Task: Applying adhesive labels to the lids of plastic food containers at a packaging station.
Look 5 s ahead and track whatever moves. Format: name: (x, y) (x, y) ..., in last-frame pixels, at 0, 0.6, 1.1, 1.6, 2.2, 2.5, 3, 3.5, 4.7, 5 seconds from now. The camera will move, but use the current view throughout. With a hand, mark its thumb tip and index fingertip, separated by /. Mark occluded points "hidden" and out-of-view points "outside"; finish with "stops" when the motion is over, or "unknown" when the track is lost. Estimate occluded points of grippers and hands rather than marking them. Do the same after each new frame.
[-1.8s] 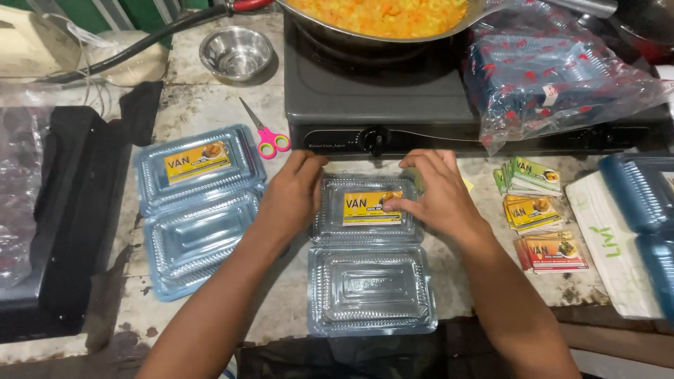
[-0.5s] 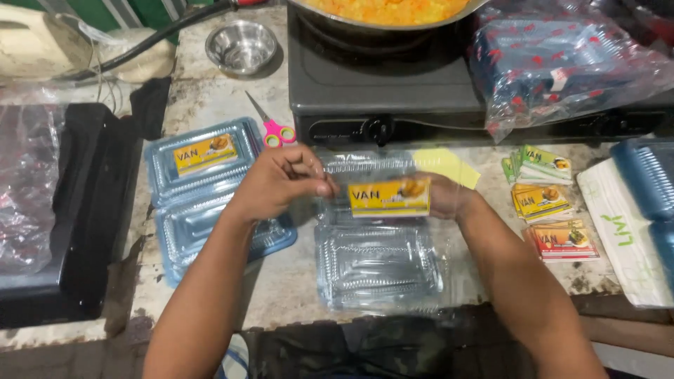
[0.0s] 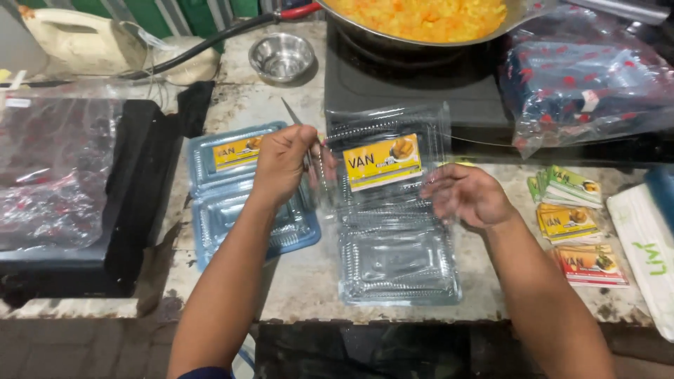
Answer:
clear plastic clamshell container with yellow label: (388, 205) (231, 180) (242, 185) (258, 195) (245, 182) (233, 191) stops
stack of bluish plastic clamshell containers: (244, 194) (244, 194) (244, 194) (260, 202) (245, 188) (233, 196) stops
yellow VAN sticker label: (569, 221) (569, 221) (569, 221) (569, 221) (569, 221) (560, 219) (570, 220) (387, 177) (390, 193) (400, 173)
left hand: (315, 124)/(319, 152) (164, 148)/(153, 133) (185, 155)/(168, 154) (276, 196)/(252, 164) (262, 258)/(265, 188) (359, 265)/(369, 193) (398, 233)/(392, 209) (385, 211)/(380, 192) (391, 206)/(386, 191) (388, 200)/(391, 195)
right hand: (459, 186)/(429, 177) (424, 180)/(422, 173) (473, 187)/(479, 182) (474, 209)/(486, 177) (586, 224)/(594, 209) (550, 241)/(566, 223) (590, 232)/(590, 229) (377, 209)/(377, 206) (387, 204)/(390, 199) (390, 204)/(388, 203)

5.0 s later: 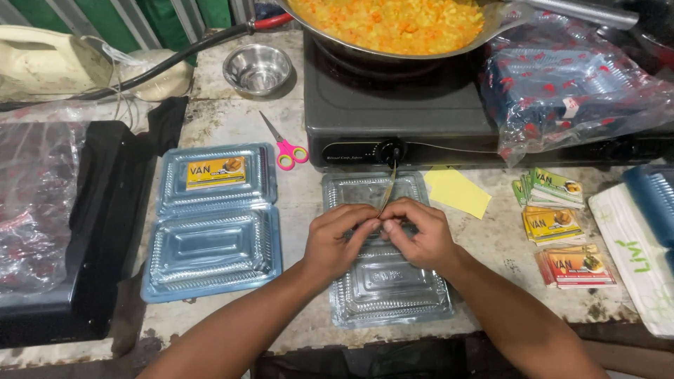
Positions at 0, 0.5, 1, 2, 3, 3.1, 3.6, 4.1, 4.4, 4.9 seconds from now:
yellow VAN sticker label: (389, 189) (388, 186) (376, 185) (383, 193) (379, 191) (380, 191) (384, 189) (378, 196) (374, 200) (390, 220)
left hand: (379, 219)/(381, 215) (378, 221)/(386, 218) (378, 226)/(382, 224) (380, 227)/(388, 223) (382, 225)/(390, 224) (381, 225)/(389, 222) (376, 223)/(377, 223) (373, 226)/(373, 229) (373, 231)/(372, 233) (359, 233)/(359, 234)
right hand: (380, 222)/(378, 221) (379, 224)/(382, 223) (380, 224)/(385, 220) (386, 225)/(386, 224) (386, 224)/(386, 225) (386, 226)/(386, 224) (381, 224)/(382, 222) (376, 228)/(378, 226) (374, 229)/(376, 232) (464, 178)/(468, 182)

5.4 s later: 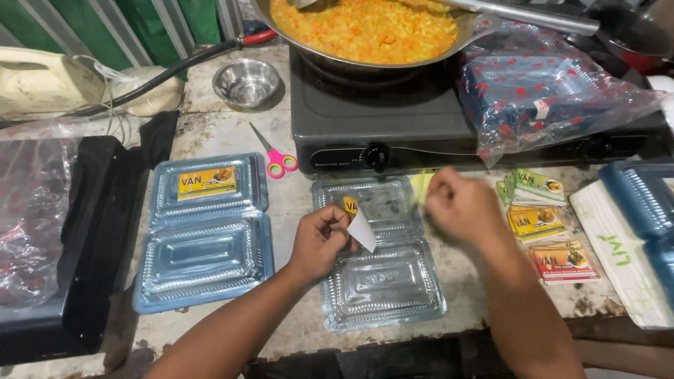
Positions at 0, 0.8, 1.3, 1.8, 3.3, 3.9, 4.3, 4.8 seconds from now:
yellow VAN sticker label: (359, 223) (372, 207) stops
pale yellow sticker backing paper: (422, 186) (388, 216) (397, 214) (443, 186) stops
left hand: (348, 233)/(349, 234) (359, 219)/(346, 199) (346, 205)/(347, 202) (350, 207)/(350, 205) (351, 218)/(340, 196) (351, 219)/(344, 197) stops
right hand: (440, 199)/(441, 193) (395, 210)/(396, 201) (400, 220)/(396, 209) (410, 208)/(414, 194) (396, 219)/(398, 199) stops

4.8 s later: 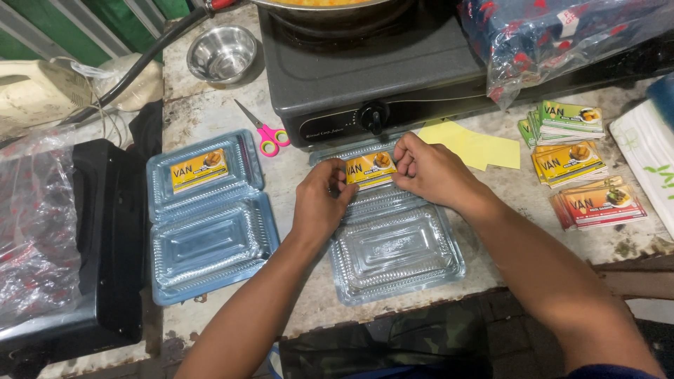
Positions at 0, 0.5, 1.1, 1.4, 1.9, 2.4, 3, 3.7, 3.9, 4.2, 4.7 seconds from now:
yellow VAN sticker label: (370, 169) (369, 170) (368, 171) (368, 171) (368, 171) (370, 174) (373, 173) (373, 183) (374, 186) (372, 191) (378, 191)
stack of clear plastic clamshell containers: (388, 222) (388, 222) (388, 222) (388, 222) (388, 222) (388, 222) (388, 222) (372, 224) (372, 223) (370, 224) (393, 237)
left hand: (353, 190)/(345, 167) (352, 189)/(344, 168) (355, 183)/(347, 165) (349, 180)/(332, 160) (319, 174)/(320, 151) (369, 216)/(329, 153) (362, 219)/(341, 150) (354, 211)/(350, 147) (356, 210)/(353, 152) (359, 207)/(352, 156) (371, 226)/(345, 158)
right hand: (401, 184)/(399, 162) (398, 185)/(396, 158) (393, 177)/(385, 162) (408, 165)/(404, 141) (415, 155)/(412, 138) (401, 165)/(410, 137) (411, 154)/(416, 138) (450, 143)/(427, 140) (454, 150)/(425, 144) (450, 146)/(429, 141) (430, 126)/(422, 117)

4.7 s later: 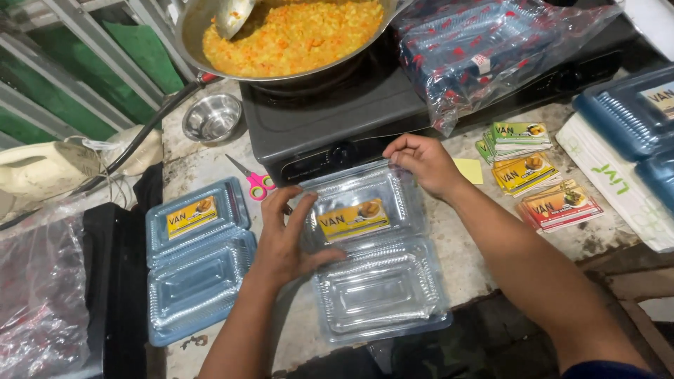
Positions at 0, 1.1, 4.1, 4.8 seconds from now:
clear plastic clamshell container: (369, 248) (195, 255) stops
yellow VAN sticker label: (353, 220) (174, 222) (190, 217) (190, 217)
yellow VAN sticker label: (526, 172) (526, 172) (511, 143) (322, 191)
stack of clear plastic clamshell containers: (375, 261) (361, 271) stops
left hand: (348, 252)/(315, 194) (97, 225)/(94, 227) outside (308, 211)/(298, 181)
right hand: (391, 158)/(384, 151) (378, 184)/(368, 180) (532, 153)/(535, 153) (353, 186)/(352, 159)

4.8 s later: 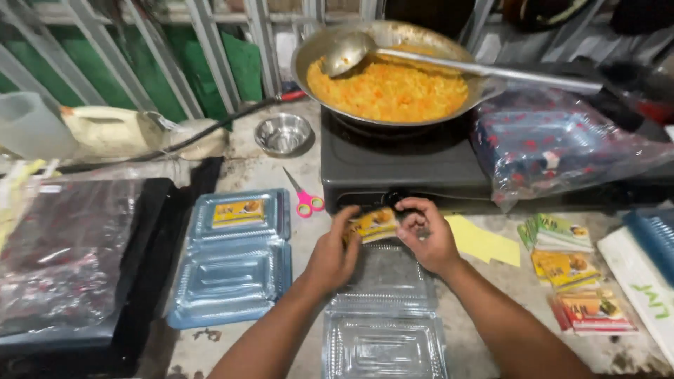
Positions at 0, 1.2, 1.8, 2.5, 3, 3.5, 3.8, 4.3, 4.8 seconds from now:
yellow VAN sticker label: (373, 224) (381, 209) (377, 210) (379, 215) (375, 214) (382, 222) (369, 229) (369, 229) (368, 235)
left hand: (355, 238)/(354, 209) (385, 245)/(385, 239) (383, 247)/(384, 245) (378, 245)/(379, 245) (363, 237)/(360, 252) (400, 278)/(383, 258) (384, 253)/(385, 241) (379, 250)/(383, 246) (381, 256)/(384, 255)
right hand: (399, 228)/(405, 205) (384, 249)/(384, 243) (385, 248)/(385, 245) (405, 233)/(399, 228) (415, 214)/(405, 225) (407, 229)/(407, 224) (385, 250)/(387, 241) (386, 252)/(382, 248) (386, 257)/(385, 252)

